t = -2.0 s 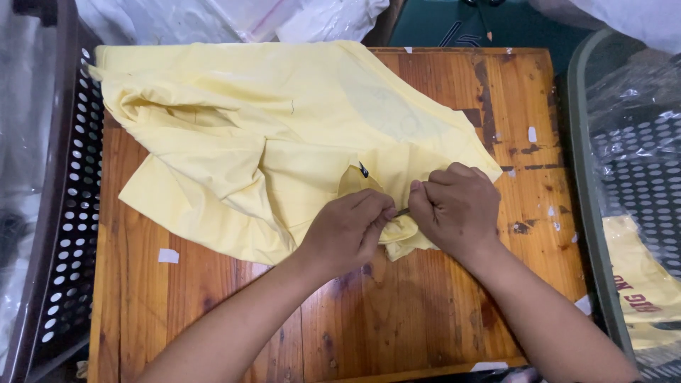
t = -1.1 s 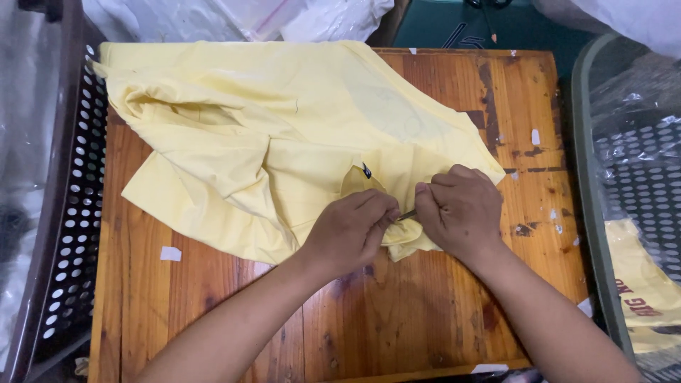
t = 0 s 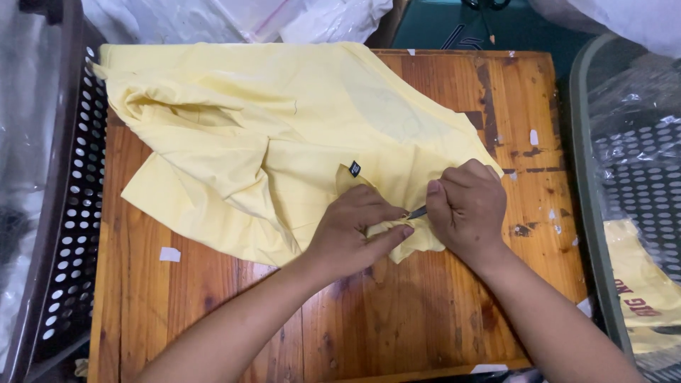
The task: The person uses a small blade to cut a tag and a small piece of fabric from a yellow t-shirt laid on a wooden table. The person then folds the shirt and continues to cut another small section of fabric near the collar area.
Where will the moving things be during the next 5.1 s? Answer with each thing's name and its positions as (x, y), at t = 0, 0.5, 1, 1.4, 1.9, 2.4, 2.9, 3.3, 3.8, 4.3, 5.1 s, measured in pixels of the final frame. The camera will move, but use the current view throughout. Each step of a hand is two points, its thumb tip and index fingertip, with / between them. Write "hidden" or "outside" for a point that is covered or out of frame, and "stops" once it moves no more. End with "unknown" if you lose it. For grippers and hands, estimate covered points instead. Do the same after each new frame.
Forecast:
small black thread snips: (420, 212) (416, 211) (412, 213) (413, 213) (411, 213) (412, 212) (411, 210) stops
right hand: (438, 181)/(444, 213) (431, 181)/(436, 210) (426, 182)/(434, 212) (425, 183)/(432, 211) (426, 183)/(432, 210) (426, 182)/(430, 207) (427, 182)/(438, 206) (427, 180)/(436, 206) (425, 181)/(435, 206) (426, 182)/(434, 207) (422, 183)/(430, 208)

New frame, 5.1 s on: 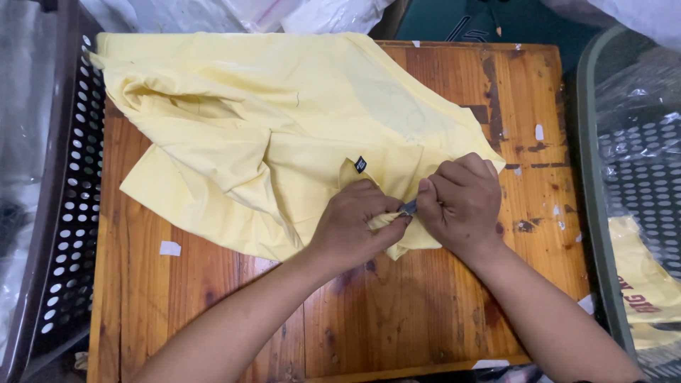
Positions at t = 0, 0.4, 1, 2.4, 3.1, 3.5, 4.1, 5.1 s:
yellow t-shirt: (302, 136) (302, 137) (302, 136) (321, 142) (324, 148) (316, 148) (320, 151) (308, 112)
small black thread snips: (411, 207) (411, 208) (428, 195) (447, 237) (540, 243) (508, 163) (541, 120) (424, 112)
left hand: (405, 219)/(400, 221) (407, 218)/(401, 219) (405, 217)/(402, 201) (391, 194)/(407, 195) (451, 316)/(410, 268) (359, 265)/(378, 250) (372, 210)/(339, 178) (331, 157)/(325, 134)
right hand: (428, 178)/(434, 203) (429, 178)/(433, 205) (424, 209)/(417, 198) (410, 215)/(408, 206) (494, 275)/(484, 270) (465, 177)/(477, 167) (544, 124)/(539, 115) (350, 152)/(405, 141)

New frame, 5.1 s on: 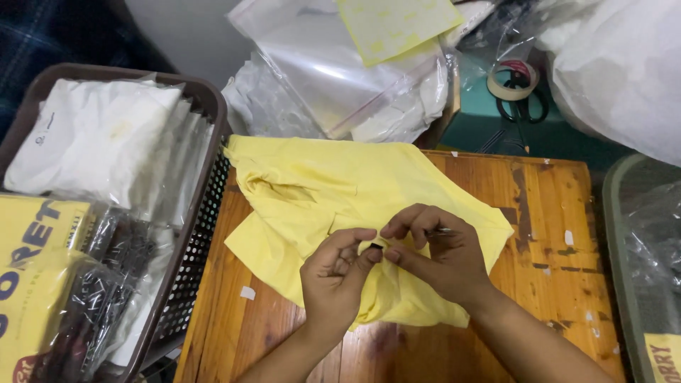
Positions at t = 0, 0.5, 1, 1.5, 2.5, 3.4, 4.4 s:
yellow t-shirt: (364, 221) (344, 234) (339, 238) (342, 224) stops
small black thread snips: (438, 232) (389, 243) (429, 270) (430, 257) (422, 246) (407, 264) (406, 264)
left hand: (376, 250)/(373, 235) (346, 250)/(346, 244) (386, 258)/(392, 253) (389, 256)/(393, 249) (383, 248)/(385, 244) (390, 262)/(392, 260) (390, 264)/(392, 260)
right hand: (388, 250)/(424, 249) (360, 245)/(375, 256) (395, 260)/(411, 277) (402, 256)/(414, 265) (433, 242)/(412, 246) (418, 241)/(420, 267) (417, 241)/(424, 270)

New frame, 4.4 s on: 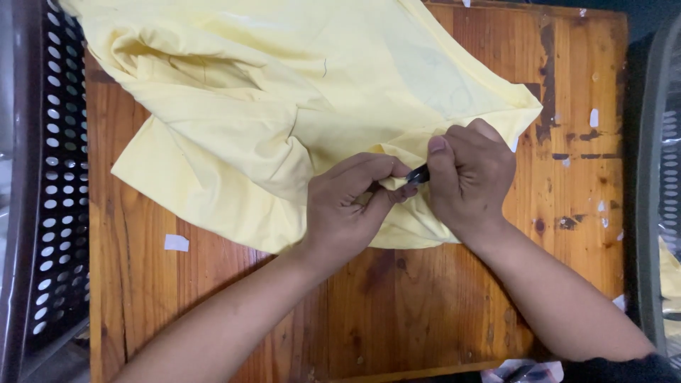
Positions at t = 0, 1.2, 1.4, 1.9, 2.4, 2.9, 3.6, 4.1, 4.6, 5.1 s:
small black thread snips: (419, 174) (421, 173) (421, 171) (419, 172) (419, 174) (417, 174) (420, 177) (418, 175) (417, 175) (462, 146)
right hand: (441, 137)/(443, 180) (448, 136)/(446, 180) (448, 135)/(446, 177) (446, 136)/(447, 181) (443, 137)/(449, 182) (444, 137)/(450, 182) (442, 139)/(452, 184) (444, 140)/(448, 183) (443, 138)/(451, 185) (475, 126)/(458, 156)

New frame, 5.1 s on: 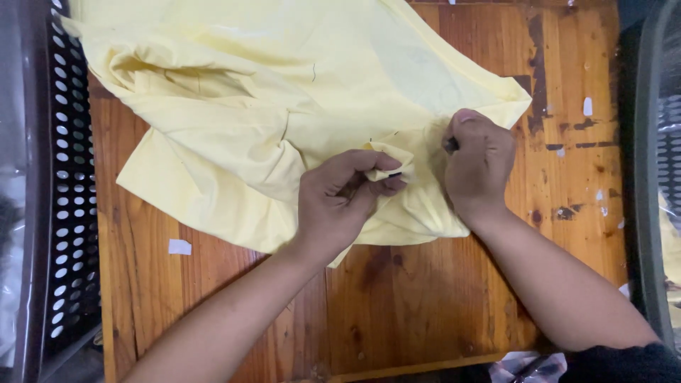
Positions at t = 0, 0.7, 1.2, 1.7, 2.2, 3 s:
yellow t-shirt: (316, 117) (320, 119) (328, 124) (335, 131) (328, 123) (332, 131)
small black thread snips: (451, 143) (448, 169) (510, 119) (429, 144) (404, 147) outside
left hand: (388, 176)/(394, 165) (385, 177)/(358, 115) (373, 162)/(384, 144) (356, 185)/(371, 184) (373, 203)/(386, 205) (393, 224)/(402, 229)
right hand: (462, 122)/(447, 152) (391, 174)/(392, 165) (458, 92)/(463, 95) (407, 145)/(406, 132) (387, 137)/(381, 133) (535, 57)/(537, 38)

